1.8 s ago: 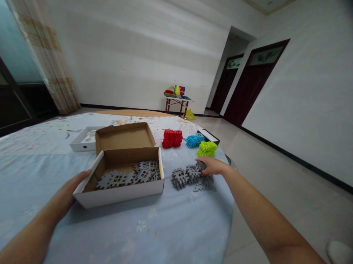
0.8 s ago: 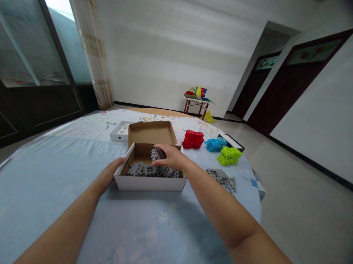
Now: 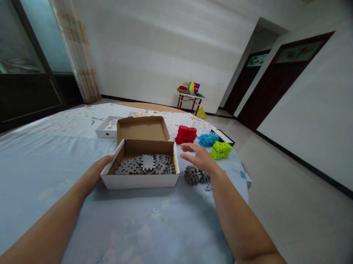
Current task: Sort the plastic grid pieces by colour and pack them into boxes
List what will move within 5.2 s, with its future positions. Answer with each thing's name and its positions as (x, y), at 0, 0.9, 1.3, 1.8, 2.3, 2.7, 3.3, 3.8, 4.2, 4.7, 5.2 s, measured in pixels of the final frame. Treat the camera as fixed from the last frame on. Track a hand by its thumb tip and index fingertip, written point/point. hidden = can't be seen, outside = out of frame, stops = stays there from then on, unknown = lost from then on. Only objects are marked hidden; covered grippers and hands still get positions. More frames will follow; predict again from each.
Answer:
bunch of grey grid pieces: (191, 175) (191, 174) (177, 154) hidden hidden hidden hidden hidden hidden hidden hidden
bunch of grey grid pieces: hidden hidden (192, 178) (192, 178) (192, 178) (192, 177) (192, 163) (164, 161) hidden hidden hidden
bunch of grey grid pieces: hidden hidden hidden hidden hidden hidden hidden (210, 173) (210, 173) (200, 168) (187, 157)
right hand: (181, 157)/(180, 147) (193, 186)/(187, 165) (172, 166)/(173, 143) (145, 161)/(146, 140) (189, 173)/(186, 158) (192, 188)/(186, 168) (187, 169)/(187, 153) (158, 166)/(161, 139) (206, 179)/(214, 158) (196, 178)/(207, 157) (184, 165)/(194, 149)

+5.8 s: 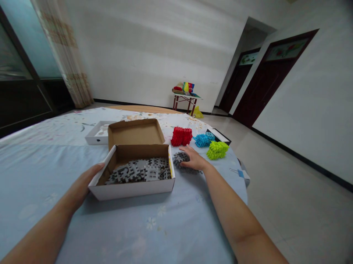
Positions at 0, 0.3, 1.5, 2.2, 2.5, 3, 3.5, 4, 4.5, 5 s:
grey grid piece: hidden hidden (189, 157) (189, 156) (192, 150) (142, 157) hidden hidden hidden hidden
right hand: (181, 165)/(179, 150) (180, 166)/(179, 152) (192, 148)/(190, 141) (189, 162)/(187, 150) (188, 154)/(192, 143) (143, 166)/(145, 144) (194, 152)/(193, 148) (196, 159)/(197, 155) (199, 158)/(198, 151) (194, 173)/(194, 161)

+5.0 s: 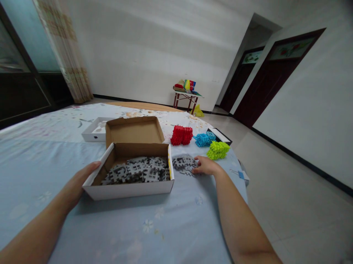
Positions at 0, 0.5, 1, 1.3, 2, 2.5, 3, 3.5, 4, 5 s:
grey grid piece: (194, 164) (198, 157) hidden hidden hidden hidden hidden hidden hidden hidden
grey grid piece: hidden (188, 172) (189, 171) (189, 170) (189, 156) hidden hidden hidden hidden hidden
grey grid piece: hidden hidden hidden hidden (187, 163) (187, 163) (189, 162) (190, 148) hidden hidden
bunch of grey grid pieces: hidden hidden hidden hidden hidden (179, 164) (179, 164) (179, 164) (179, 164) (181, 156)
right hand: (194, 173)/(194, 161) (194, 151)/(199, 152) (175, 157)/(175, 151) (189, 165)/(192, 165) (189, 160)/(189, 155) (188, 155)/(186, 150) (190, 167)/(186, 155) (188, 153)/(192, 143) (177, 155)/(177, 145) (180, 161)/(182, 148)

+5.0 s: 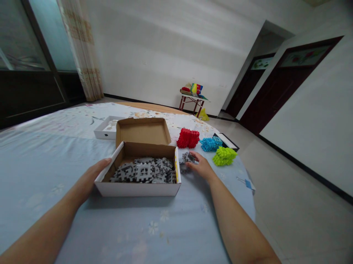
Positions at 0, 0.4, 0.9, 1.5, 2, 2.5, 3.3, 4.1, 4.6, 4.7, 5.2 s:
white cardboard shoebox: (140, 172) (140, 172) (140, 172) (140, 172) (140, 172) (140, 172) (153, 176) stops
yellow BOBDOG shoebox lid: (142, 132) (142, 132) (142, 132) (142, 132) (142, 132) (142, 132) (142, 132) (135, 128) (128, 125) (132, 128) (147, 149)
bunch of grey grid pieces: (188, 159) (168, 157) hidden hidden hidden hidden hidden hidden hidden hidden hidden
grey grid piece: (184, 169) (184, 169) (184, 169) (186, 167) (186, 146) hidden hidden hidden hidden hidden hidden
right hand: (186, 164)/(188, 151) (165, 166)/(167, 146) (174, 151)/(175, 140) (185, 175)/(182, 161) (184, 153)/(188, 140) (156, 158)/(160, 140) (186, 157)/(181, 158) (186, 158)/(182, 163) (185, 158)/(181, 162) stops

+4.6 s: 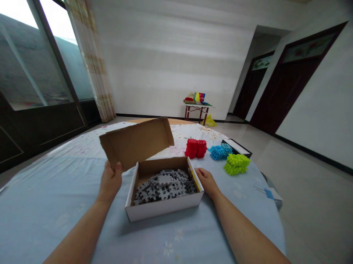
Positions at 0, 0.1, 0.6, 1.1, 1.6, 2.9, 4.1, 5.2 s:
white cardboard shoebox: (164, 190) (164, 190) (164, 190) (164, 190) (164, 190) (164, 190) (169, 204) (169, 201)
yellow BOBDOG shoebox lid: (138, 142) (141, 145) (156, 164) (162, 166) (164, 181) (167, 177) stops
left hand: (123, 163)/(121, 157) (124, 165)/(122, 159) (129, 169)/(131, 164) (131, 176)/(138, 162) (134, 171)/(139, 163) (146, 170)/(138, 161) (148, 171)/(139, 163) (143, 176)/(141, 171)
right hand: (194, 169)/(191, 173) (195, 169)/(191, 174) (195, 169)/(192, 171) (199, 163)/(195, 158) (204, 165)/(201, 169) (199, 171)/(197, 162) (197, 174)/(194, 163) (198, 170)/(191, 175)

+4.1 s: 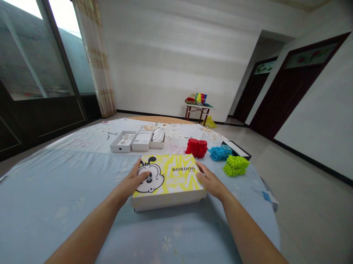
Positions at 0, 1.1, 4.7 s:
white cardboard shoebox: (169, 201) (174, 197) (168, 138)
yellow BOBDOG shoebox lid: (168, 176) (168, 177) (172, 127)
left hand: (150, 168)/(140, 160) (145, 173)/(142, 168) (136, 171)/(141, 170)
right hand: (197, 173)/(195, 162) (199, 169)/(191, 174) (172, 126)/(179, 122)

